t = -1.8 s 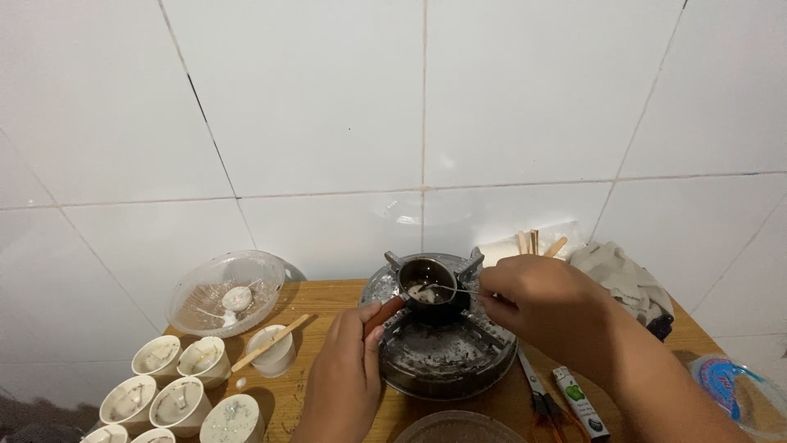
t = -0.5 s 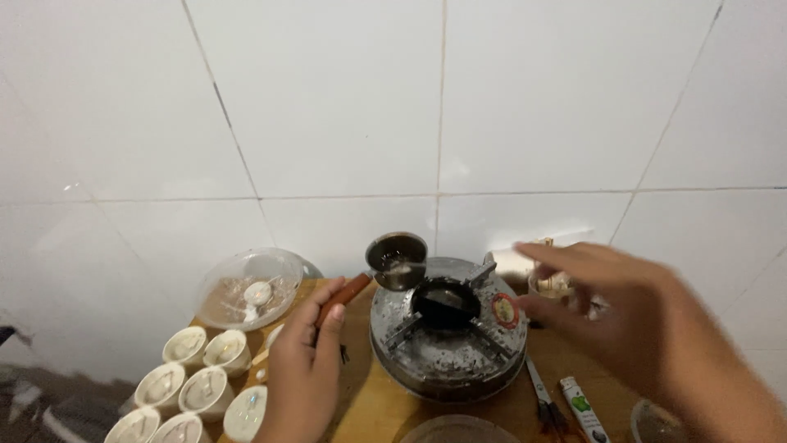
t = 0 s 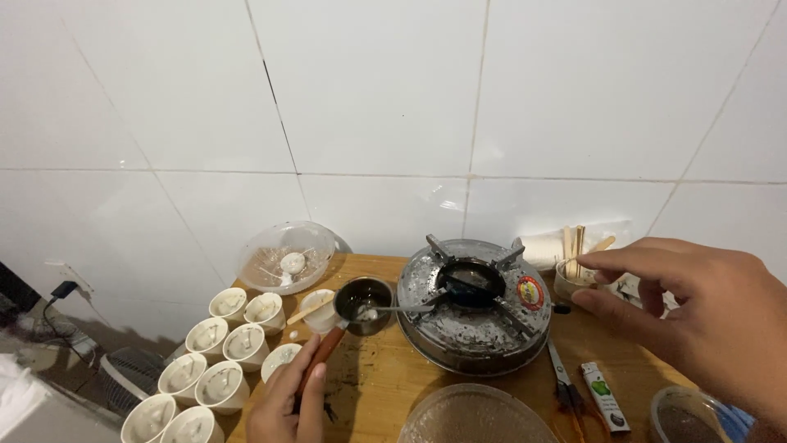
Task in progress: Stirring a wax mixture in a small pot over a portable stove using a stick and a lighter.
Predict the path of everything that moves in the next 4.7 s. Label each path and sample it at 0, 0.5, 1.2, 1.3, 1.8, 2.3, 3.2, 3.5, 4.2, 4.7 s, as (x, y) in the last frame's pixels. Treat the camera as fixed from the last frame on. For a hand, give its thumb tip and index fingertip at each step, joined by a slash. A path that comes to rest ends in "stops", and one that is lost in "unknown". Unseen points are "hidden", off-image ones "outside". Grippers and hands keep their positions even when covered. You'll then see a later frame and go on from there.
small metal pot with wooden handle: (362, 308) (355, 328) (358, 324) stops
thin metal spoon: (392, 309) (384, 330) stops
orange-handled scissors: (567, 391) (567, 391) (567, 391) (567, 391) (567, 391) (567, 391) (565, 383) (554, 415) outside (620, 417)
left hand: (320, 367)/(317, 334) (318, 382)/(315, 351) (334, 387)/(318, 349) (332, 387)/(313, 352) (421, 321)/(419, 320) (427, 332)/(423, 313) (437, 335)/(430, 317) (438, 340)/(432, 337) (436, 344)/(432, 342) (434, 341)/(432, 325)
right hand: (582, 297)/(579, 270) (580, 353)/(632, 377) (560, 376)/(584, 372) (547, 351)/(580, 349) (517, 331)/(539, 267) (532, 334)/(544, 276) (588, 422)/(578, 413) outside outside (614, 386)/(622, 403)

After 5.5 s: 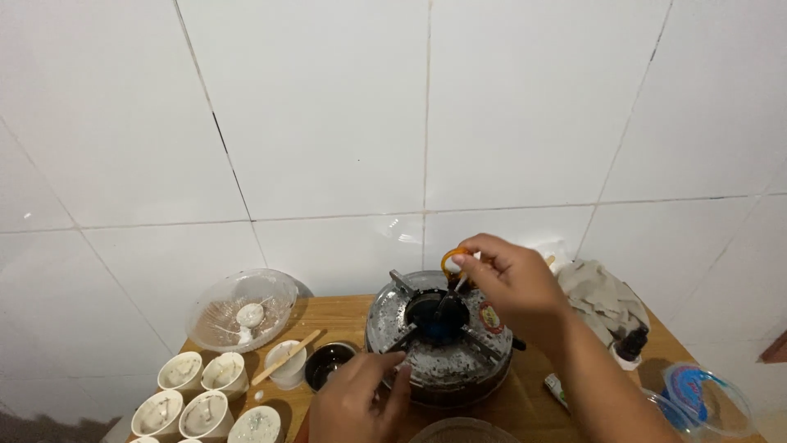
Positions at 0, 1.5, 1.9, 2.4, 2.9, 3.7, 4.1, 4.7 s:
orange-handled scissors: (455, 278) (456, 359) (465, 371) (457, 374) (451, 374) (443, 371) (439, 369) (448, 353)
white and green lighter: (556, 390) (556, 390) (556, 390) (556, 390) (560, 392) (501, 293) (484, 276) (494, 289)
blue fuel chunk: (437, 327) (436, 319) (447, 321) (450, 319) (451, 319) (443, 320) (437, 311) (447, 263)
left hand: (407, 367)/(403, 359) (434, 392)/(435, 366) (443, 409)/(457, 380) (443, 405)/(446, 397) (428, 408)/(437, 388) (448, 417)/(423, 401) (463, 407)/(423, 408) (470, 408)/(430, 407)
right hand: (458, 258)/(453, 275) (458, 394)/(456, 387) (461, 423)/(453, 398) (555, 354)/(556, 342) (573, 408)/(576, 400) (492, 274)/(526, 308) (477, 275)/(496, 293) (479, 261)/(502, 304)

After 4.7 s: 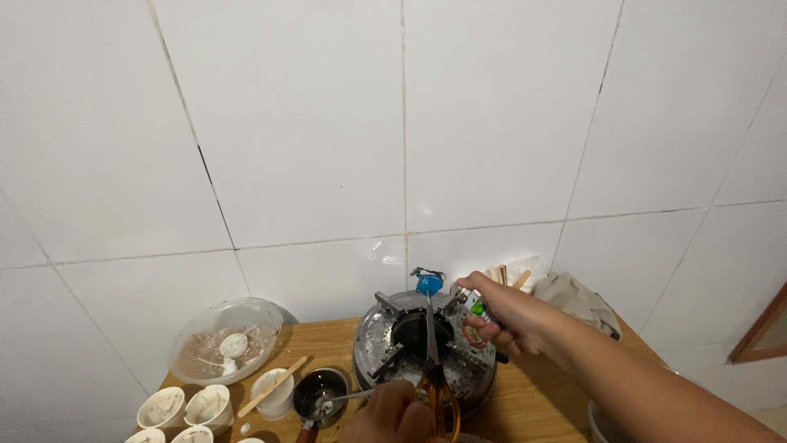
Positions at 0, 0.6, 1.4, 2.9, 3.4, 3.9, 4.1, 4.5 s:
thin metal spoon: (347, 397) (347, 397) (347, 397) (347, 397) (347, 397) (347, 397) (350, 396) (340, 382)
orange-handled scissors: (434, 372) (431, 369) (427, 375) (523, 345) (553, 403) (533, 417) stops
white and green lighter: (475, 305) (536, 296) hidden hidden (533, 406) stops
blue fuel chunk: (429, 283) (425, 300) (426, 341) (430, 354) stops
left hand: (458, 425)/(419, 427) (454, 422)/(421, 421) (439, 390)/(412, 410) (478, 419)/(444, 384) outside outside outside outside
right hand: (460, 279)/(483, 320) (534, 272)/(526, 315) (446, 404)/(458, 404) (543, 406)/(532, 386) outside outside (575, 422)/(554, 435) (528, 363)/(519, 381)

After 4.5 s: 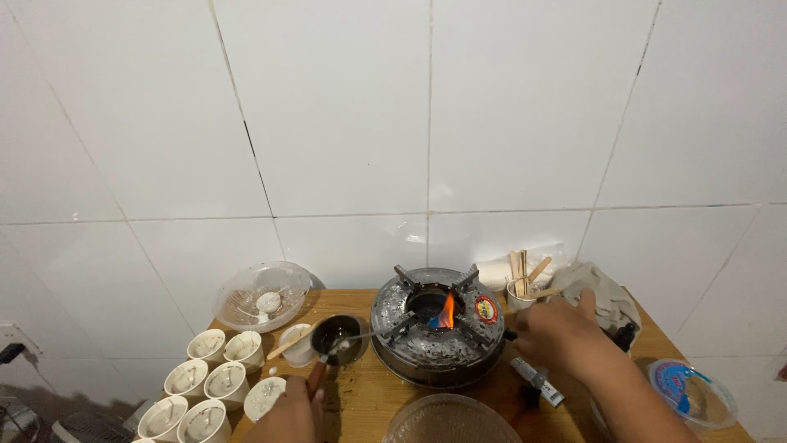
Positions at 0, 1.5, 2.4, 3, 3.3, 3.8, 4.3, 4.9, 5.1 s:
small metal pot with wooden handle: (334, 341) (432, 290) (434, 297) stops
thin metal spoon: (357, 337) (460, 298) (461, 308) (456, 306) (450, 294) (446, 299) (447, 297) (448, 310) (447, 307)
left hand: (321, 393)/(301, 402) (400, 318)/(388, 322) (399, 332)/(387, 310) (398, 336)/(386, 303) (397, 336)/(389, 302) (396, 336)/(391, 306) (396, 337)/(385, 302) (383, 336)/(404, 308) (384, 337)/(402, 308)
right hand: (531, 334)/(521, 351) (547, 320)/(525, 330) (514, 322)/(538, 346) (494, 321)/(482, 312) (476, 299)/(478, 306) (466, 304)/(470, 310) (474, 300)/(486, 310) (468, 319)/(468, 318) (470, 314)/(473, 319)

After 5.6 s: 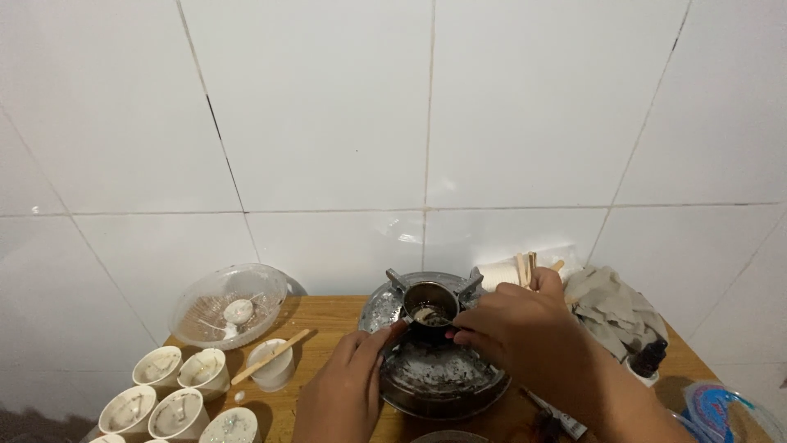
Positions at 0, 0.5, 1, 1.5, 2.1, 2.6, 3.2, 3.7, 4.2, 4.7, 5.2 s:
thin metal spoon: (441, 321) (464, 320) (458, 321) (464, 308) (471, 306) (465, 298) (454, 311) (460, 309) (459, 308) (459, 310) (459, 303)
right hand: (456, 335)/(468, 335) (492, 326)/(506, 331) (499, 316)/(516, 343) (487, 306)/(502, 327) (487, 292)/(516, 324) (497, 286)/(535, 316) (472, 306)/(480, 330) (476, 303)/(486, 326) (482, 294)/(505, 331) (481, 297)/(505, 332) (485, 288)/(519, 323)

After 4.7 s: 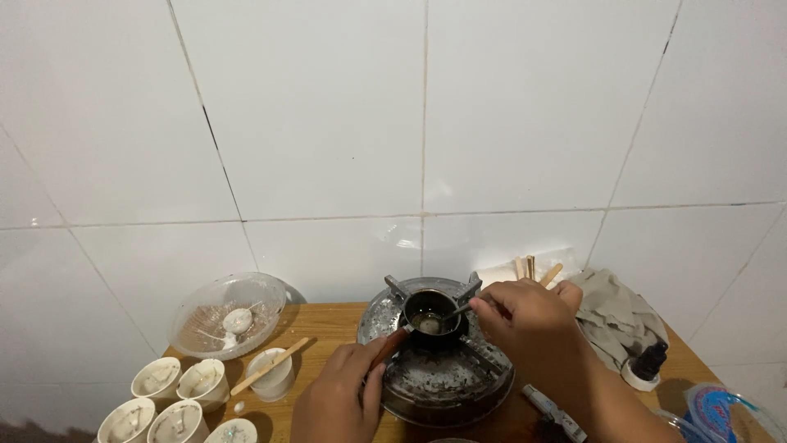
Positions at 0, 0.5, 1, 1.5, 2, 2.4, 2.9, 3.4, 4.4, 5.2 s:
thin metal spoon: (455, 313) (455, 306) (457, 313) (461, 306) (437, 315) (451, 309) (457, 312) (455, 308) (454, 312) (457, 318)
right hand: (477, 299)/(502, 334) (482, 291)/(515, 325) (477, 301)/(506, 330) (481, 300)/(501, 329) (455, 329)/(447, 325) (468, 312)/(475, 323) (478, 295)/(500, 335) (471, 305)/(486, 323) (471, 311)/(479, 328) (477, 314)/(481, 325)

